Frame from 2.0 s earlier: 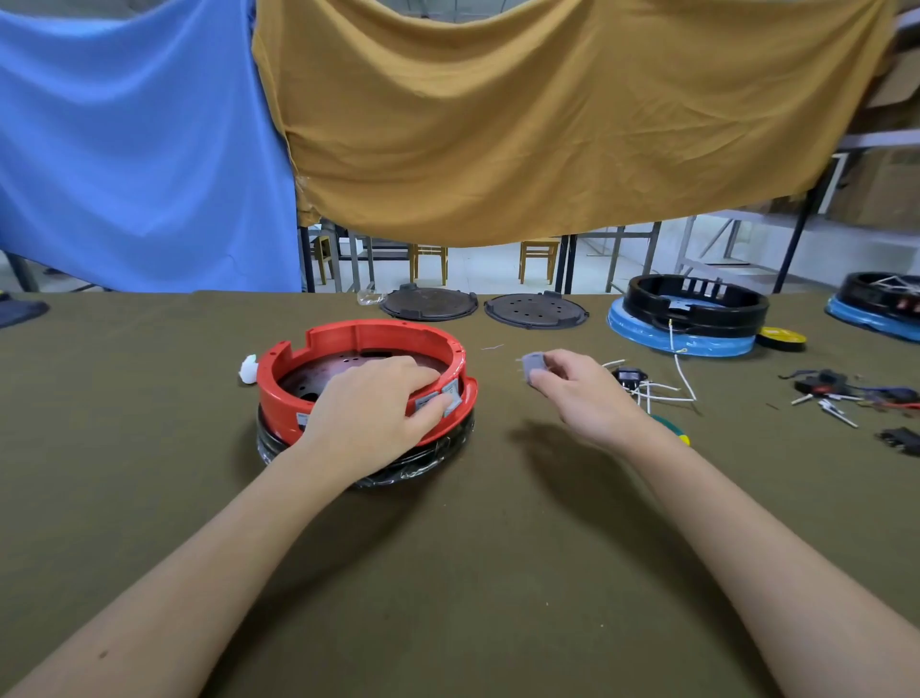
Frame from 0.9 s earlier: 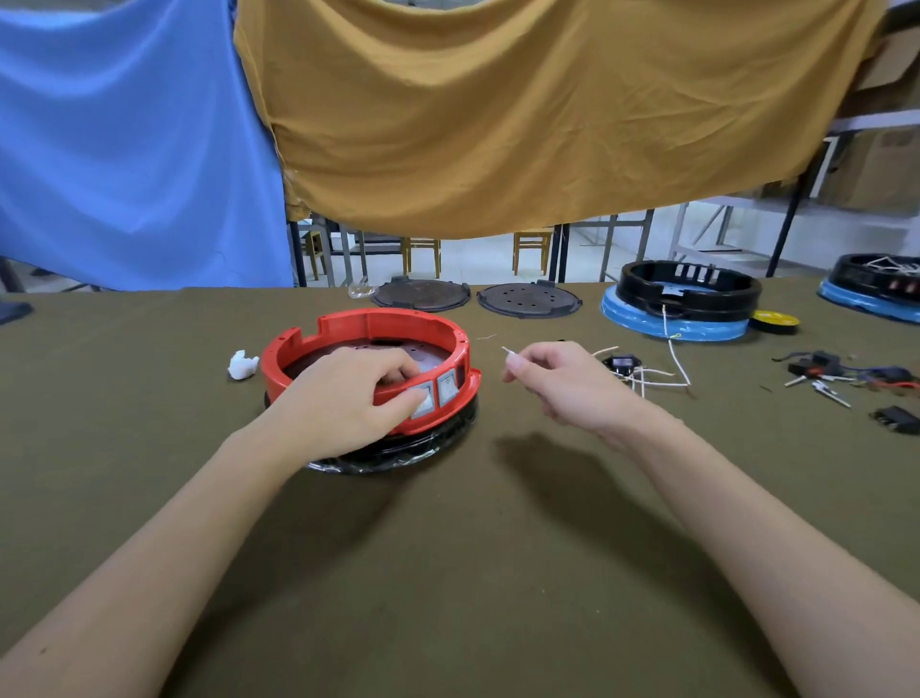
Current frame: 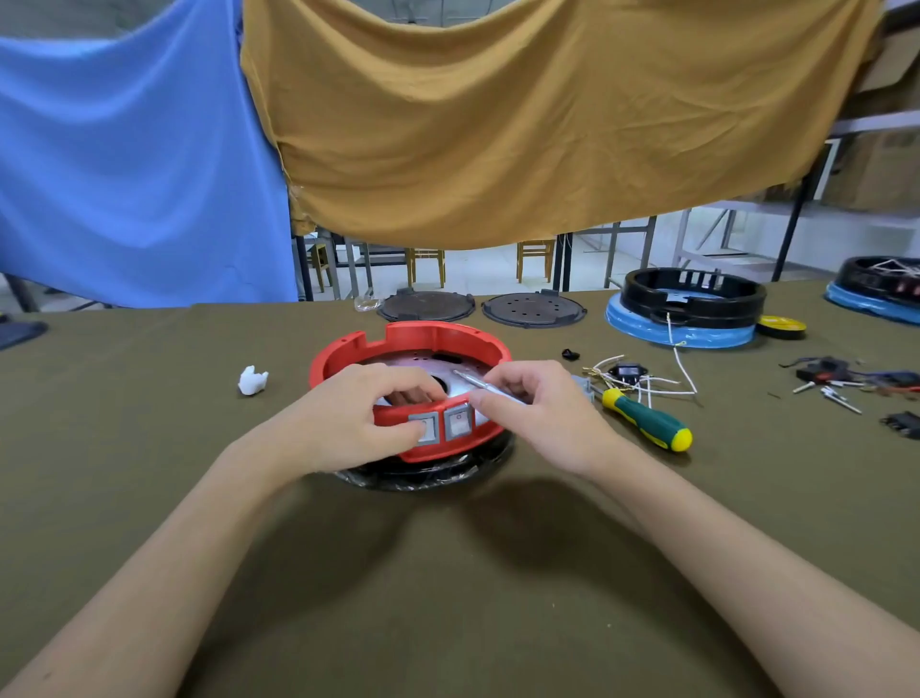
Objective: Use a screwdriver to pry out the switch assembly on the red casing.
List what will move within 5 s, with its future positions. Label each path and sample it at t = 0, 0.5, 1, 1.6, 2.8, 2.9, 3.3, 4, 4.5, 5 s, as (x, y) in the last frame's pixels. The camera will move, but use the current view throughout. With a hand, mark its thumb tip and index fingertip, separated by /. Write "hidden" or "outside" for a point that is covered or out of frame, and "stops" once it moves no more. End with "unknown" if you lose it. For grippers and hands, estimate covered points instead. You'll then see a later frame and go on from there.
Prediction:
red round casing with black base: (413, 400) (450, 406) stops
grey metal screwdriver shaft: (490, 387) (515, 354) (503, 362) (476, 359) (484, 367) (480, 375) (483, 371) (488, 367) (479, 370) (462, 378)
left hand: (425, 425)/(453, 404) (469, 436)/(468, 410) (457, 435)/(465, 413) (471, 456)/(458, 409) (477, 458)/(448, 421) (478, 456)/(446, 422) (477, 457)/(447, 422) (477, 457)/(450, 423) (474, 460)/(448, 424) (477, 454)/(455, 427)
right hand: (471, 392)/(474, 409) (493, 361)/(498, 353) (497, 340)/(490, 361) (457, 336)/(469, 370) (473, 348)/(474, 378) (466, 355)/(466, 382) (470, 345)/(473, 381) (478, 339)/(475, 375) (466, 343)/(469, 382) (450, 365)/(448, 382)

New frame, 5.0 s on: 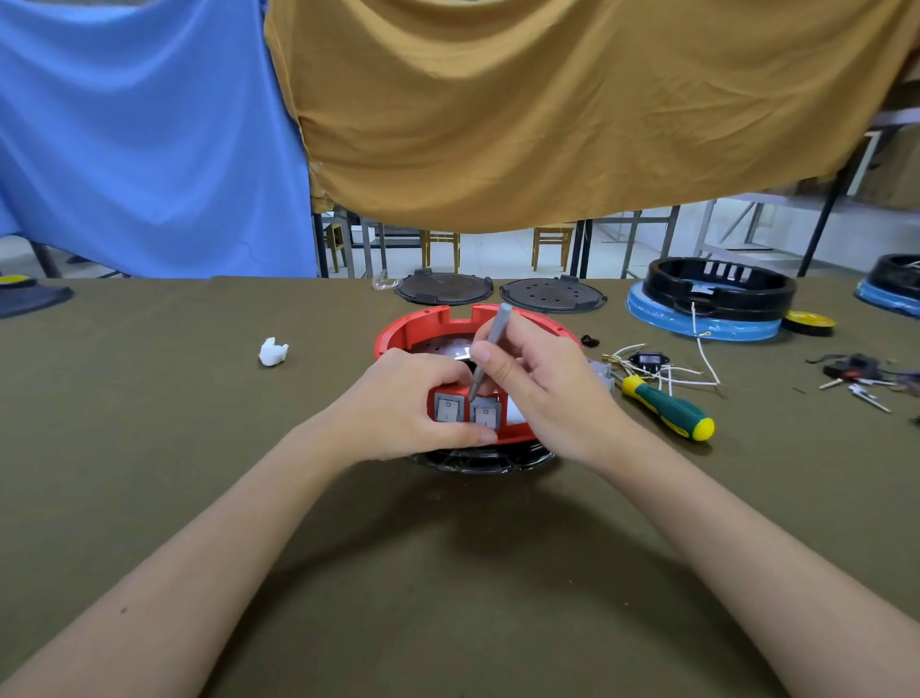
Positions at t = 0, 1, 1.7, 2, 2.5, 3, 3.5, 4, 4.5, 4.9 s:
grey metal screwdriver shaft: (487, 354) (484, 354) (482, 356) (474, 367) (520, 332) (523, 359) (521, 349) (515, 345) (529, 359) (518, 357)
left hand: (498, 431)/(476, 404) (507, 430)/(492, 403) (504, 434)/(494, 399) (505, 435)/(497, 397) (504, 435)/(481, 407) (480, 410)/(485, 406) stops
right hand: (475, 340)/(473, 357) (469, 337)/(468, 362) (465, 338)/(471, 372) (457, 349)/(459, 378) (506, 306)/(508, 344) (503, 348)/(506, 368) (507, 337)/(504, 355) (501, 325)/(504, 361) (508, 361)/(515, 371) (498, 348)/(502, 372)

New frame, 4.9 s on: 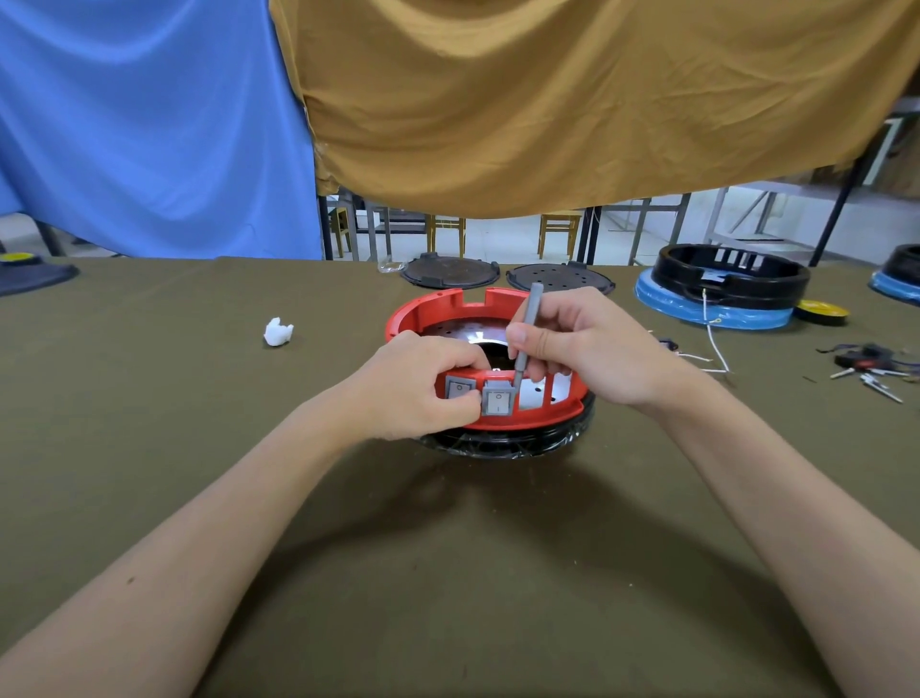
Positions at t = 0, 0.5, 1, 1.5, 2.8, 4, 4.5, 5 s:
grey metal screwdriver shaft: (526, 338) (529, 333) (524, 329) (489, 347) (534, 317) (539, 336) (524, 346) (532, 333)
left hand: (483, 394)/(494, 389) (483, 392)/(491, 391) (485, 393)/(491, 391) (500, 413)/(496, 390) (515, 417)/(494, 389) (490, 396)/(496, 391) stops
right hand: (507, 329)/(511, 353) (512, 325)/(511, 343) (506, 313)/(511, 343) (473, 335)/(474, 357) (520, 288)/(524, 333) (518, 335)/(521, 352) (501, 327)/(515, 368) (512, 319)/(515, 349)

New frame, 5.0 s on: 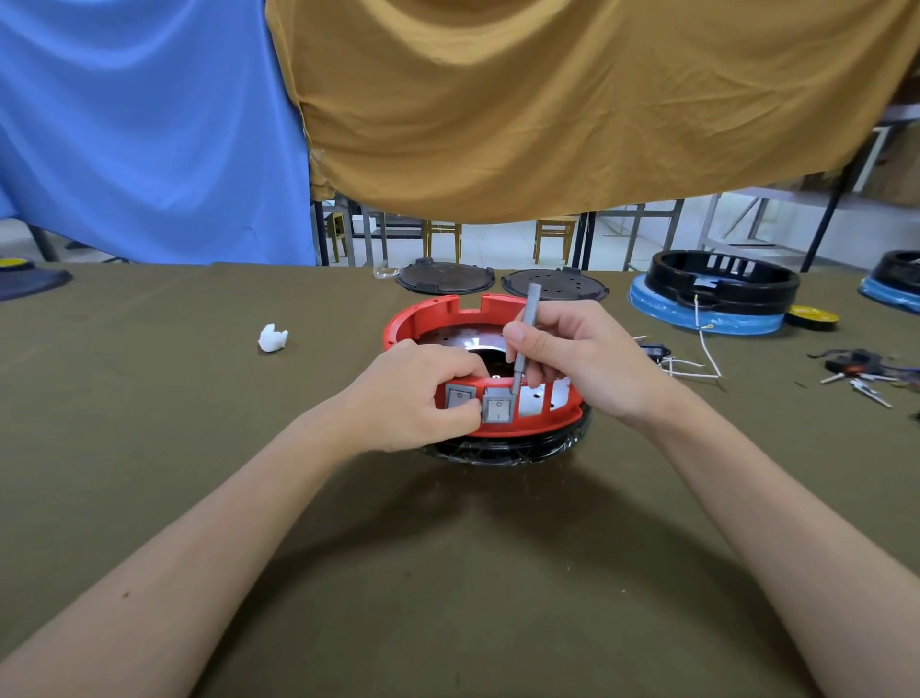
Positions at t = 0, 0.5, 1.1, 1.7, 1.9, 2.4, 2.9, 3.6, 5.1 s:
red round casing with black base: (487, 377) (487, 376) (489, 377) (488, 379) (487, 378) (490, 378) (490, 378) (492, 378) (423, 363)
grey metal screwdriver shaft: (525, 340) (526, 325) (475, 347) (504, 326) (499, 329) (477, 340) (484, 341) (549, 327) (514, 373)
left hand: (486, 398)/(489, 399) (494, 412)/(484, 400) (504, 425)/(503, 394) (509, 423)/(481, 404) (508, 423)/(487, 401) (506, 425)/(502, 381) (509, 425)/(503, 377) (489, 407)/(491, 389) (481, 368)/(469, 362)
right hand: (505, 325)/(508, 355) (514, 303)/(509, 339) (450, 324)/(468, 363) (491, 306)/(488, 341) (483, 310)/(484, 347) (451, 317)/(471, 360) (459, 325)/(469, 361) (522, 317)/(530, 345) (526, 372)/(514, 373)

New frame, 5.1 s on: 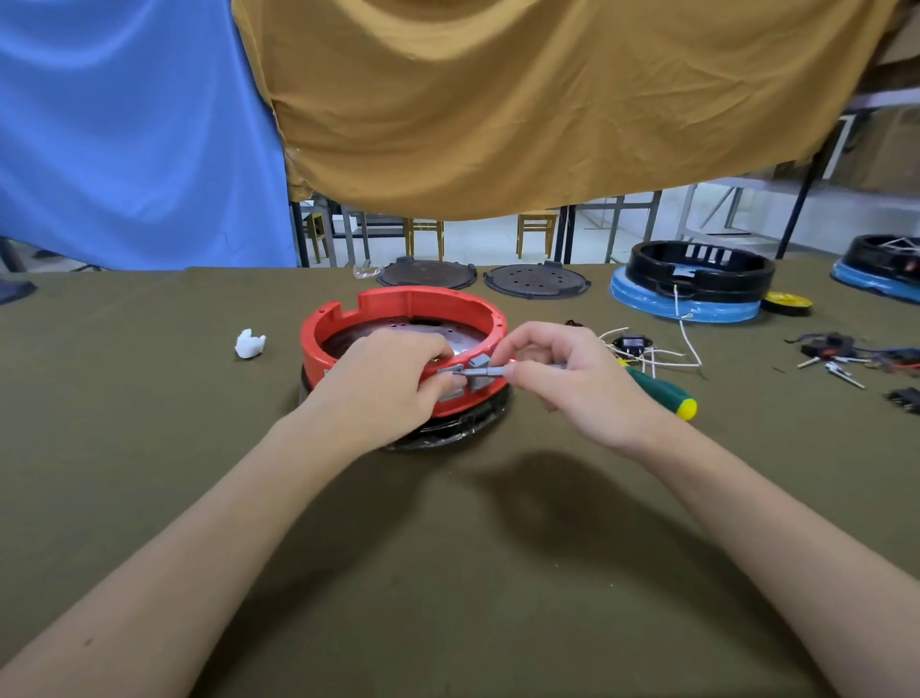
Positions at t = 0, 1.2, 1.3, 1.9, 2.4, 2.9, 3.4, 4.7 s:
red round casing with black base: (404, 364) (362, 377) (364, 379) (365, 380) (355, 383) (358, 384) (354, 387) (362, 391)
grey metal screwdriver shaft: (496, 371) (474, 386) (475, 384) (485, 378) (474, 379) (494, 383) (476, 377) (479, 386)
left hand: (463, 367)/(451, 361) (452, 358)/(439, 376) (454, 359)/(437, 382) (459, 361)/(446, 377) (460, 355)/(441, 380) (464, 360)/(445, 378) (467, 359)/(445, 382) (466, 365)/(435, 393)
right hand: (509, 369)/(497, 371) (471, 396)/(476, 394) (470, 404)/(479, 394) (493, 374)/(494, 379) (476, 390)/(481, 394) (490, 375)/(489, 380) (484, 376)/(481, 379) (471, 403)/(472, 403)

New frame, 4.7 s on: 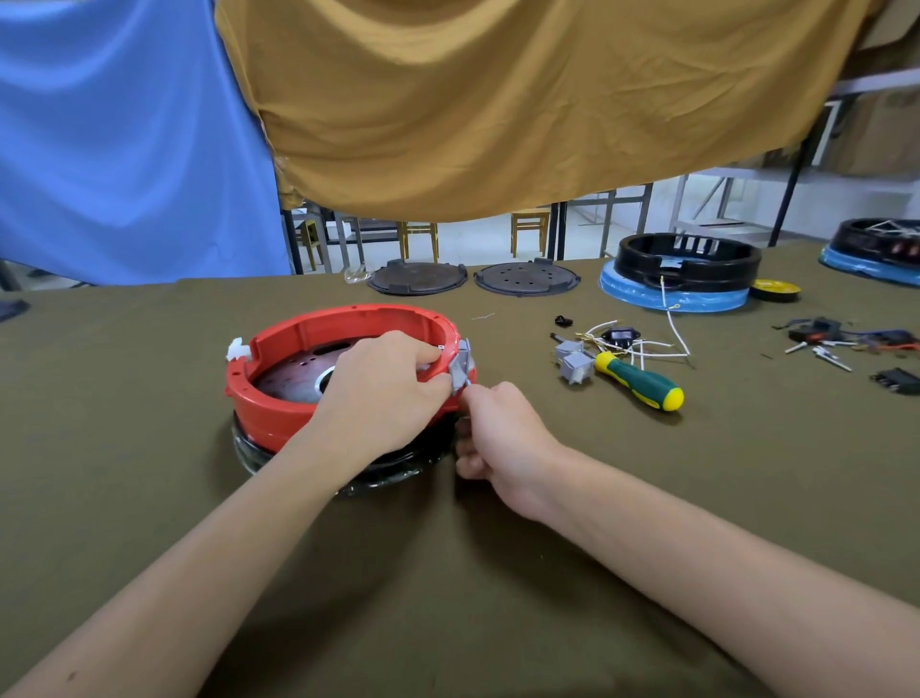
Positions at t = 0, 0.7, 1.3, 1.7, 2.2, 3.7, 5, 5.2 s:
grey metal screwdriver shaft: (467, 384) (471, 388) (479, 386) (506, 353) (468, 385) hidden (482, 385) (495, 383)
left hand: (452, 363)/(422, 392) (452, 371)/(446, 379) (465, 372)/(454, 380) (472, 370)/(462, 373) (432, 363)/(429, 374) (452, 364)/(449, 373) (412, 408)/(474, 382) (407, 411)/(471, 378)
right hand: (459, 401)/(461, 400) (472, 427)/(473, 413) (490, 398)/(484, 394) (504, 367)/(495, 380) (477, 384)/(476, 410) (485, 399)/(482, 387) (485, 313)/(485, 382) (508, 302)/(498, 378)

